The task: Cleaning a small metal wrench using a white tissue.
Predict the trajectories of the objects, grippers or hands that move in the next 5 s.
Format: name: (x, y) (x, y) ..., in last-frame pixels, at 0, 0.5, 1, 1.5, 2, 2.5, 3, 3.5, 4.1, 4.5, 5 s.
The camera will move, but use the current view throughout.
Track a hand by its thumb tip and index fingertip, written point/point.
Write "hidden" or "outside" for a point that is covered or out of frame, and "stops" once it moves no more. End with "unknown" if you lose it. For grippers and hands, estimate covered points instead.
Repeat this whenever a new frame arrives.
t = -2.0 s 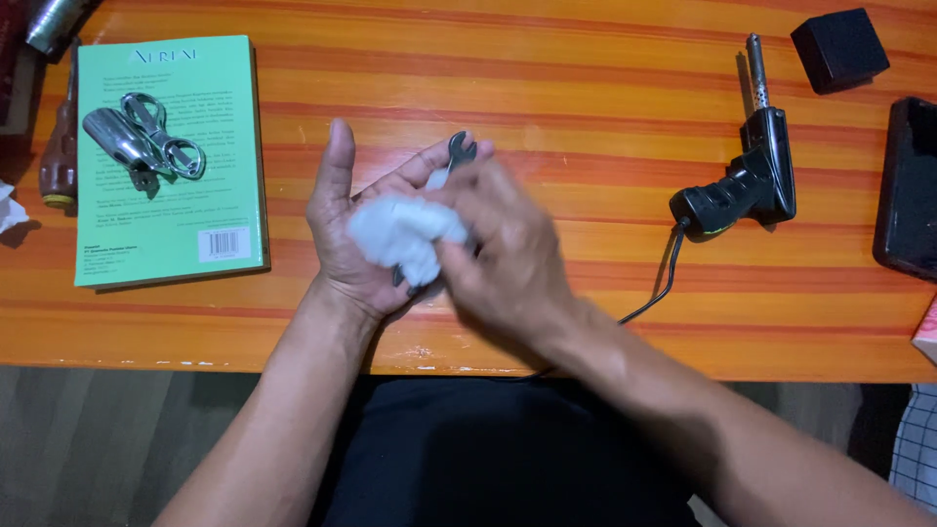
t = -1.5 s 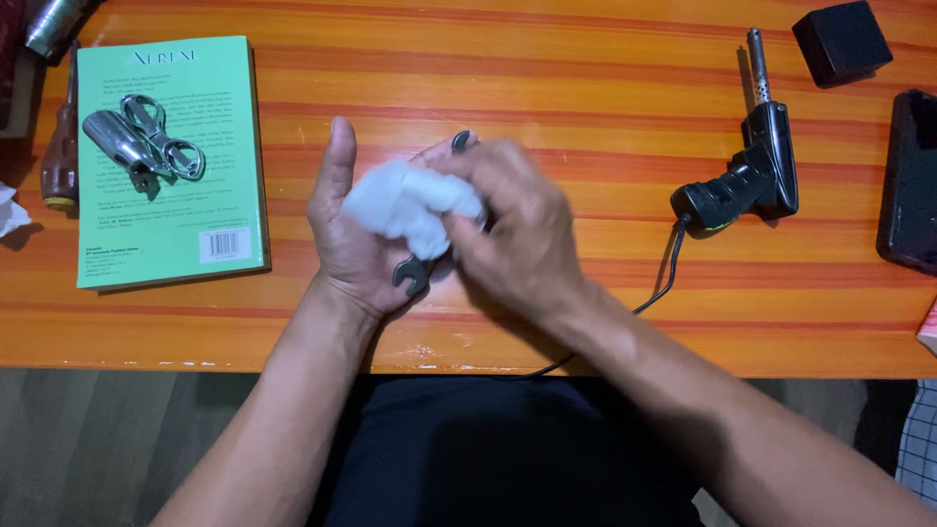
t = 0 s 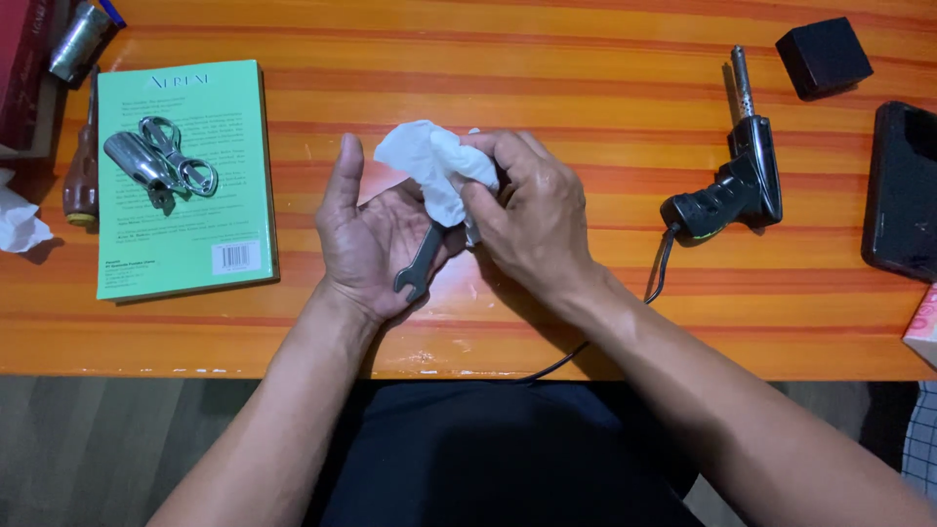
small metal wrench: (435, 234) (441, 226) (440, 229) (434, 239) (438, 237) (443, 227) (442, 232) (444, 234) (453, 227) (466, 199) (466, 200)
crumpled white tissue: (436, 167) (445, 167) (448, 184) (439, 186) (451, 197) (472, 182) (465, 179) (463, 191) (479, 188) (497, 163) (494, 174)
left hand: (342, 142)/(451, 163) (355, 137)/(455, 161) (362, 140)/(474, 164) (366, 144)/(465, 174) (370, 145)/(476, 159) (376, 147)/(481, 157) (376, 147)/(480, 187) (379, 149)/(483, 182) (411, 149)/(487, 184) (392, 148)/(498, 181) (410, 153)/(494, 176)
right hand: (463, 178)/(464, 146) (477, 160)/(471, 139) (473, 167)/(472, 148) (443, 186)/(468, 149) (468, 190)/(461, 188) (489, 173)/(467, 173) (488, 161)/(480, 143) (482, 176)/(478, 166) (493, 166)/(493, 142) (514, 142)/(511, 127) (514, 146)/(511, 140)

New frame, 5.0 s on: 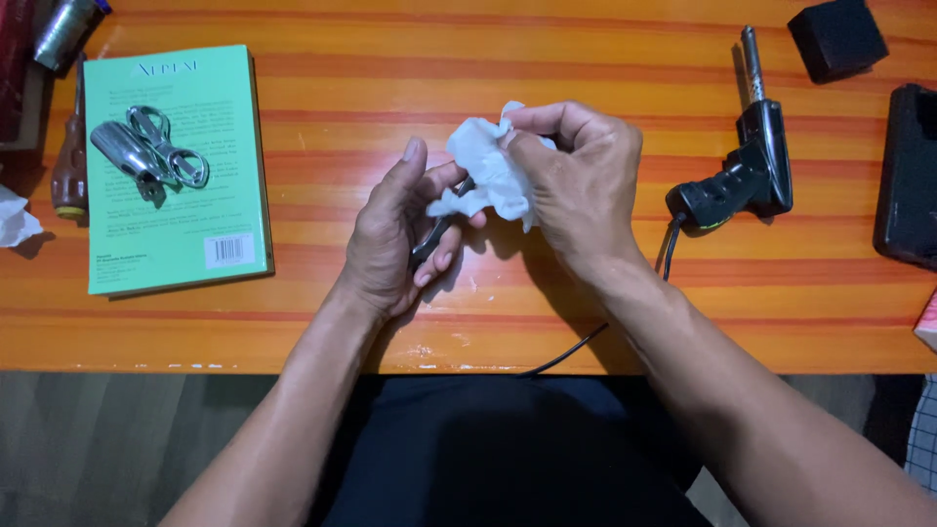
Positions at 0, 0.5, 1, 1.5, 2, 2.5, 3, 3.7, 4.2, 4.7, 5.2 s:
small metal wrench: (461, 193) (452, 204) (459, 190) (443, 172) (431, 180) (430, 190) (430, 188) (427, 195) (424, 200) (437, 195) (434, 203)
crumpled white tissue: (490, 165) (478, 160) (493, 175) (439, 211) (428, 256) (408, 234) (409, 257) (432, 236) (425, 202) (410, 248) (417, 221)
left hand: (401, 144)/(491, 168) (416, 147)/(475, 179) (422, 154)/(484, 161) (386, 146)/(456, 138) (334, 147)/(447, 138) (335, 143)/(447, 133) (324, 145)/(445, 129) (325, 136)/(453, 132) (324, 141)/(453, 138) (327, 138)/(467, 143) (323, 135)/(463, 144)
right hand: (511, 136)/(508, 129) (499, 128)/(504, 141) (509, 133)/(500, 135) (437, 205)/(448, 186) (435, 262)/(416, 234) (417, 223)/(398, 196) (416, 246)/(425, 226) (446, 221)/(440, 192) (440, 179)/(434, 156) (443, 253)/(406, 226) (443, 225)/(449, 215)

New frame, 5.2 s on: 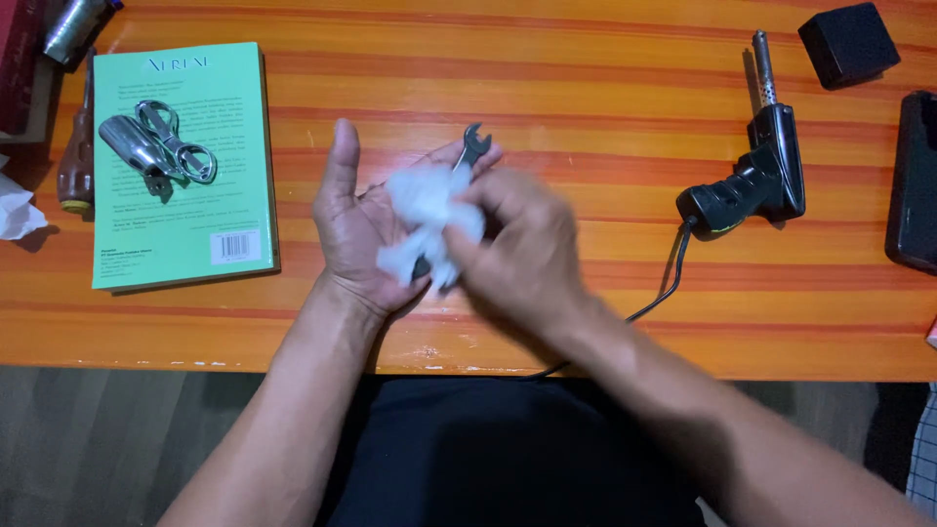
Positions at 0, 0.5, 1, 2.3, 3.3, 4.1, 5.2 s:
crumpled white tissue: (429, 220) (467, 169) (429, 209) (421, 217) (421, 202) (414, 234) (459, 151)
right hand: (455, 224)/(461, 214) (475, 170)/(482, 133) (457, 206)/(453, 179) (465, 210)/(436, 190) (446, 210)/(444, 184) (436, 237)/(435, 216) (497, 153)/(463, 129)

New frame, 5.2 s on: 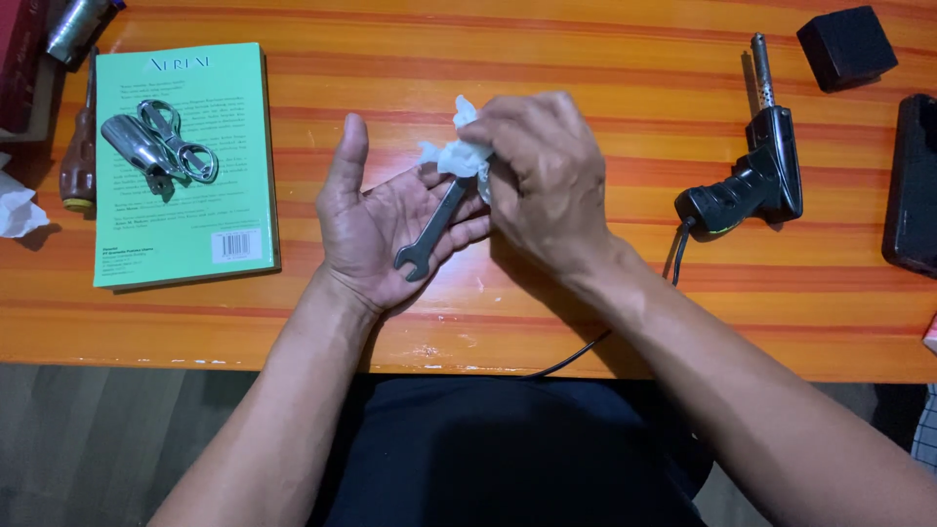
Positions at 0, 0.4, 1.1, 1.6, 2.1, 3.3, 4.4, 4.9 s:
crumpled white tissue: (461, 152) (397, 222) (407, 190) (396, 239) (391, 277) (437, 212) (455, 164) (435, 186)
left hand: (347, 124)/(477, 155) (340, 126)/(481, 145) (337, 128)/(471, 135) (360, 137)/(465, 142) (344, 138)/(473, 151) (382, 126)/(485, 153) (361, 129)/(478, 146) (370, 129)/(484, 150)
right hand: (498, 155)/(466, 131) (429, 250)/(405, 229) (436, 242)/(407, 206) (414, 284)/(395, 261) (414, 282)/(385, 263) (468, 226)/(441, 197) (480, 189)/(453, 148) (469, 204)/(439, 181)

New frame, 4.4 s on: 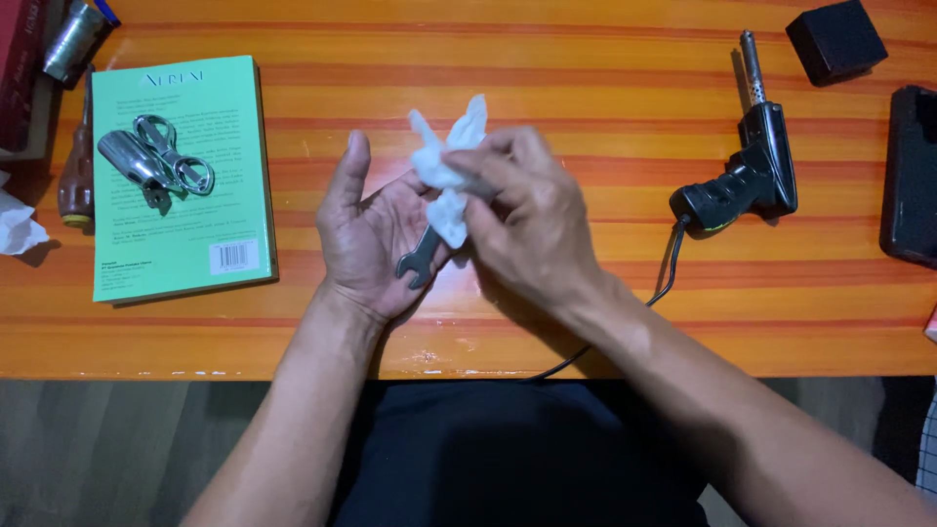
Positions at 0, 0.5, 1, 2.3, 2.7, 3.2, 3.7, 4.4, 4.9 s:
crumpled white tissue: (447, 171) (428, 194) (406, 220) (476, 148) (407, 256) (421, 236) (447, 206) (418, 222) (408, 244)
right hand: (472, 196)/(444, 155) (462, 210)/(431, 189) (440, 260)/(408, 220) (486, 157)/(489, 149) (429, 282)/(416, 266) (440, 260)/(434, 239) (460, 225)/(459, 204) (425, 238)/(420, 223) (423, 265)/(418, 249)

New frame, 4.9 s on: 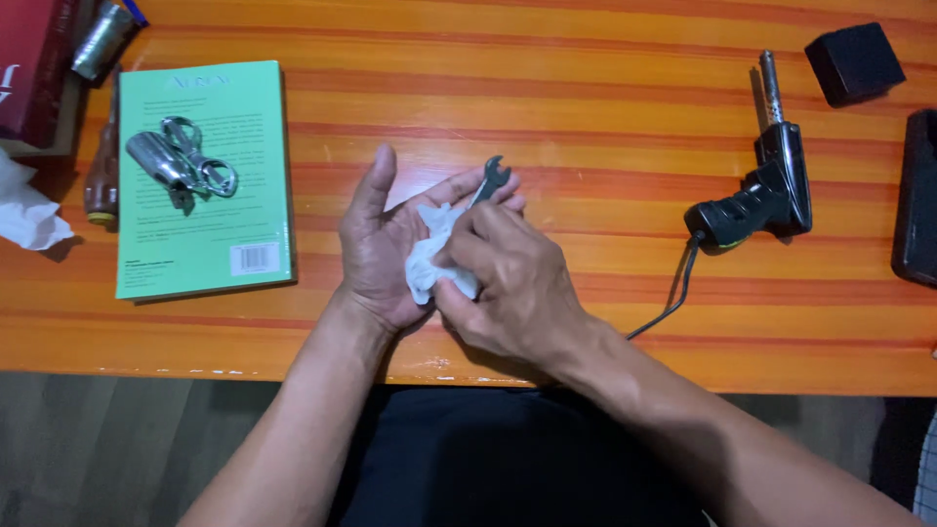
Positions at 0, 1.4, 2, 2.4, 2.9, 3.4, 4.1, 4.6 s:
small metal wrench: (463, 227) (461, 243) (466, 239) (461, 247) (463, 242) (462, 244) (465, 237) (461, 231)
crumpled white tissue: (433, 255) (475, 189) (459, 214) (467, 211) (476, 187) (474, 191) (477, 190) (438, 247)
left hand: (382, 155)/(497, 171) (388, 153)/(500, 175) (403, 157)/(502, 182) (425, 158)/(500, 197) (401, 161)/(500, 179) stops
right hand: (447, 276)/(443, 260) (483, 215)/(479, 192) (464, 237)/(464, 220) (477, 234)/(470, 208) (484, 199)/(478, 183) (485, 208)/(480, 179) (485, 203)/(492, 174) (456, 268)/(444, 243)

